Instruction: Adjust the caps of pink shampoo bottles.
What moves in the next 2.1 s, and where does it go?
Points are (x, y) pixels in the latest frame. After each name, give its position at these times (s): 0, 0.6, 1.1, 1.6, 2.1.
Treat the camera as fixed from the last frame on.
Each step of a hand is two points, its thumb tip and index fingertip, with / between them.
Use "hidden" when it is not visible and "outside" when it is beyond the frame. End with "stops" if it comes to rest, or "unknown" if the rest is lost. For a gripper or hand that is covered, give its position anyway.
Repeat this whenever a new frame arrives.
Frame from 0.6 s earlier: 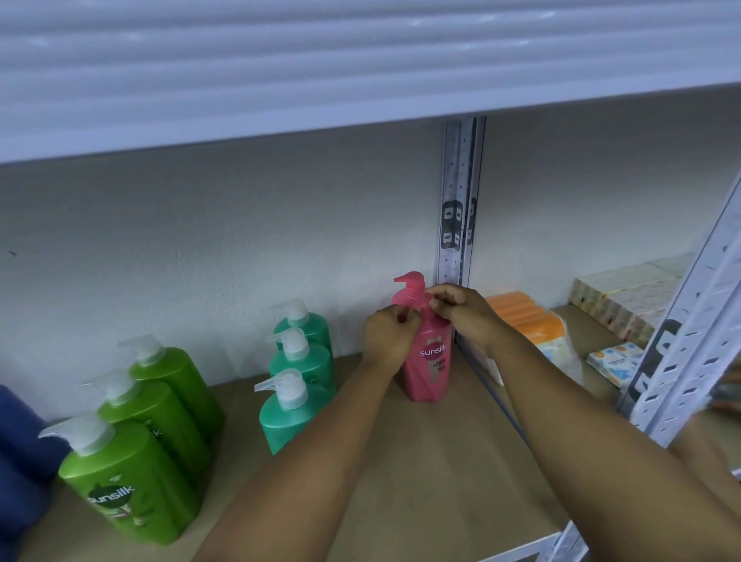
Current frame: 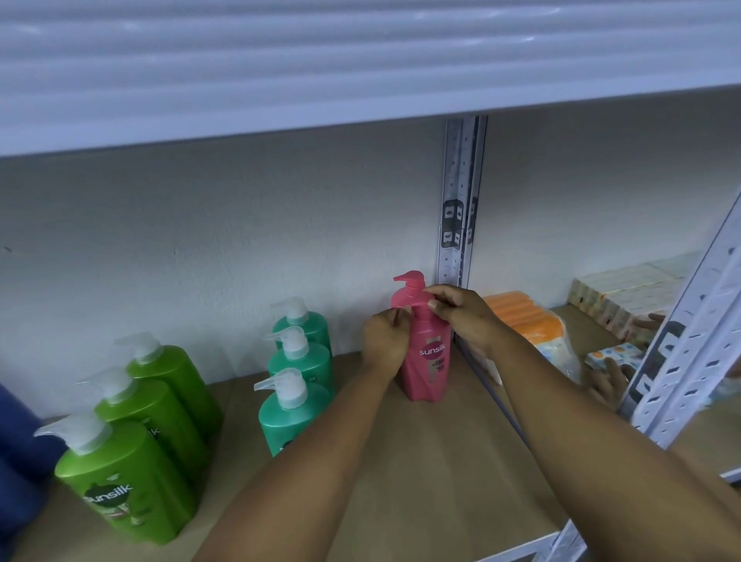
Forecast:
left hand: (405, 308)/(413, 327) (403, 304)/(409, 314) (403, 305)/(409, 322) (414, 316)/(414, 309) (418, 356)/(417, 333)
right hand: (429, 303)/(421, 291) (427, 306)/(422, 287) (427, 307)/(421, 291) (426, 309)/(419, 296) (437, 346)/(432, 325)

